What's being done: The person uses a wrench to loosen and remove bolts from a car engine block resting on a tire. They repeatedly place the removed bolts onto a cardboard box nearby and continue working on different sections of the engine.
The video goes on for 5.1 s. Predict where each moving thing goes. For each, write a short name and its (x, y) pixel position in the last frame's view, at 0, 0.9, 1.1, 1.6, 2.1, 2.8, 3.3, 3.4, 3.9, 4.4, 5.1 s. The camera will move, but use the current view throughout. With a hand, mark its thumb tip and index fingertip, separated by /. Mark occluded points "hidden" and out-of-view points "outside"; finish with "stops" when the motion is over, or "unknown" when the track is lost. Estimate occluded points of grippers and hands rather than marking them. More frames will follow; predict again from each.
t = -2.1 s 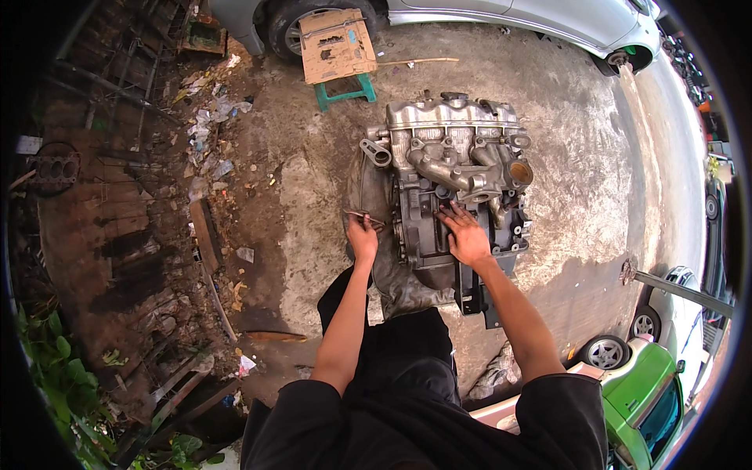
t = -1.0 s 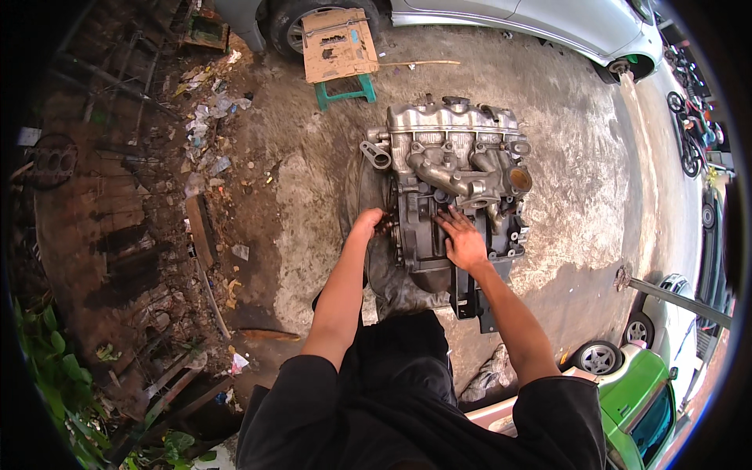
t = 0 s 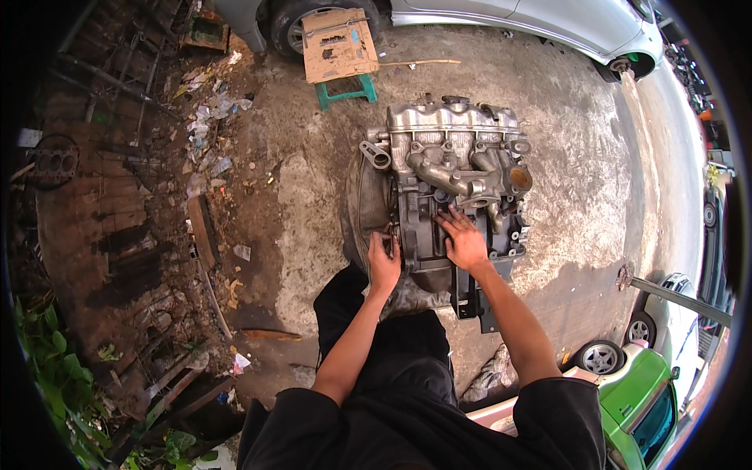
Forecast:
silver combination wrench: (391, 237) (360, 209) (364, 220) (366, 220) (391, 238) (374, 228) (369, 224) (372, 226) (392, 239) (384, 221) (363, 217)
left hand: (394, 239)/(387, 236) (366, 208)/(362, 210) (367, 213)/(365, 213) (366, 217)/(347, 216) (395, 238)/(386, 232) (371, 213)/(375, 216) (376, 223)/(373, 225) (380, 227)/(378, 227) (393, 248)/(393, 238) (379, 211)/(381, 214) (364, 214)/(349, 209)

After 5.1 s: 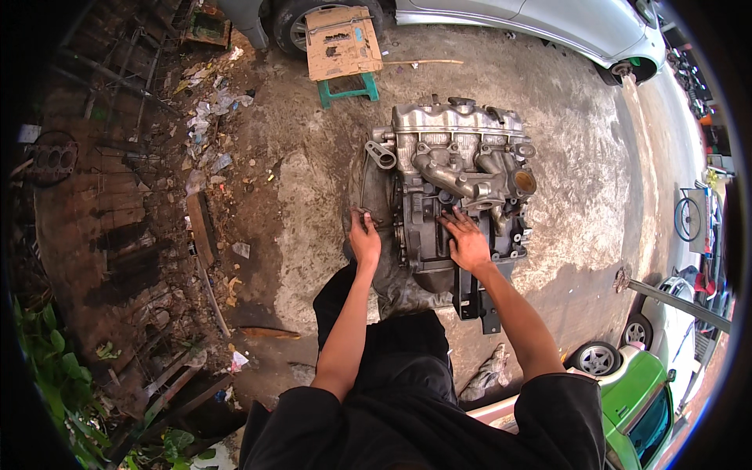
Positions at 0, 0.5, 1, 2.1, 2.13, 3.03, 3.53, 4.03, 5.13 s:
silver combination wrench: (365, 216) (379, 228) (392, 236) hidden hidden (391, 217) (386, 215) (391, 211) (358, 234)
left hand: (367, 214)/(351, 208) (382, 229)/(378, 227) (393, 231)/(387, 226) (377, 216)/(381, 217) (374, 217)/(378, 218) (393, 223)/(389, 224) (393, 219)/(391, 224) (392, 216)/(390, 222) (370, 234)/(373, 240)

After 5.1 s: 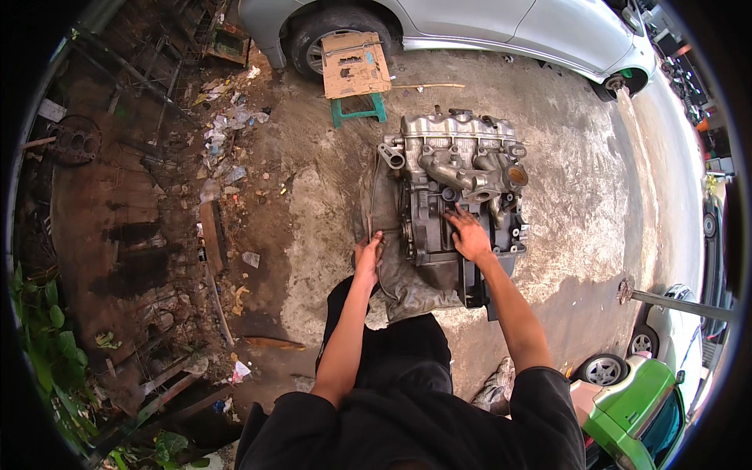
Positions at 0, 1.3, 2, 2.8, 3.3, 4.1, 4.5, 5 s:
silver combination wrench: (369, 231) (294, 174) (316, 74) (336, 64) (356, 60) (329, 57) (314, 74) (302, 143)
small dark bolt: hidden (306, 179) (350, 90) (376, 85) (378, 85) (376, 67) stops
left hand: (380, 231)/(382, 237) (303, 175)/(306, 180) (314, 75)/(319, 80) (338, 61)/(340, 65) (357, 59)/(361, 62) (330, 57)/(330, 56) (319, 79)/(316, 72) (312, 154)/(308, 141)
right hand: (455, 234)/(446, 214) (308, 182)/(311, 180) (346, 96)/(351, 96) (373, 88)/(376, 88) (381, 91)/(382, 91) (359, 70)/(358, 70) (354, 97)/(352, 95) (378, 173)/(373, 169)

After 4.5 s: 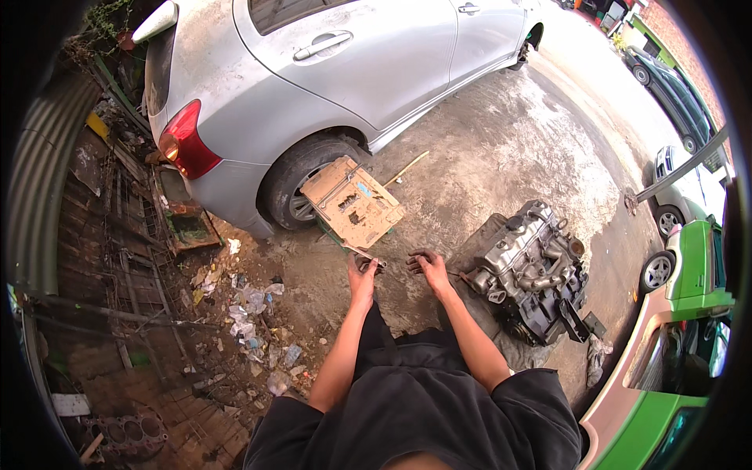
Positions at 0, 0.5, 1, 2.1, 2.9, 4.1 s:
silver combination wrench: (362, 254) (418, 332) (455, 380) (494, 343) (501, 325) (495, 310)
left hand: (376, 259)/(359, 249) (435, 335)/(420, 326) (470, 379)/(455, 374) (498, 339)/(494, 337) (502, 323)/(493, 321) (487, 311)/(491, 307)
right hand: (418, 257)/(411, 255) (483, 309)/(475, 308) (520, 325)/(513, 324) (546, 307)/(537, 292) (552, 311)/(541, 295) (554, 311)/(542, 296)

